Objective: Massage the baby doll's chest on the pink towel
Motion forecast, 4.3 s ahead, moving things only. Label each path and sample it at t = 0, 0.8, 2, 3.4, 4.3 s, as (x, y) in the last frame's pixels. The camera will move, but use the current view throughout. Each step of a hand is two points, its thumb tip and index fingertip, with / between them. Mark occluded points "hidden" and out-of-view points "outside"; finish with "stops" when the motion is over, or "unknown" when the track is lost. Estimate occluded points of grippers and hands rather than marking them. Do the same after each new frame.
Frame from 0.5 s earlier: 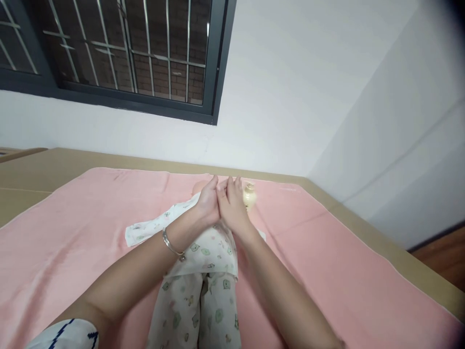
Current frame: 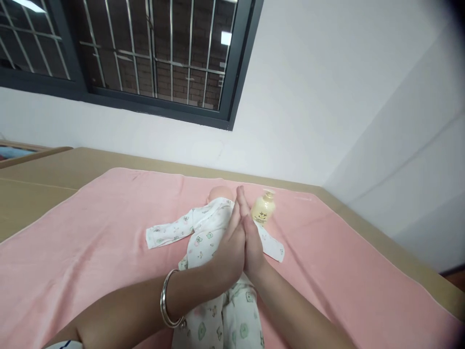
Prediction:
baby doll in white patterned pajamas: (211, 244) (220, 259) (223, 261) (220, 261) (219, 260)
right hand: (244, 207)/(239, 188) (228, 211)/(223, 204) (227, 211)/(224, 208) (225, 211)/(221, 208) (223, 217)/(221, 209)

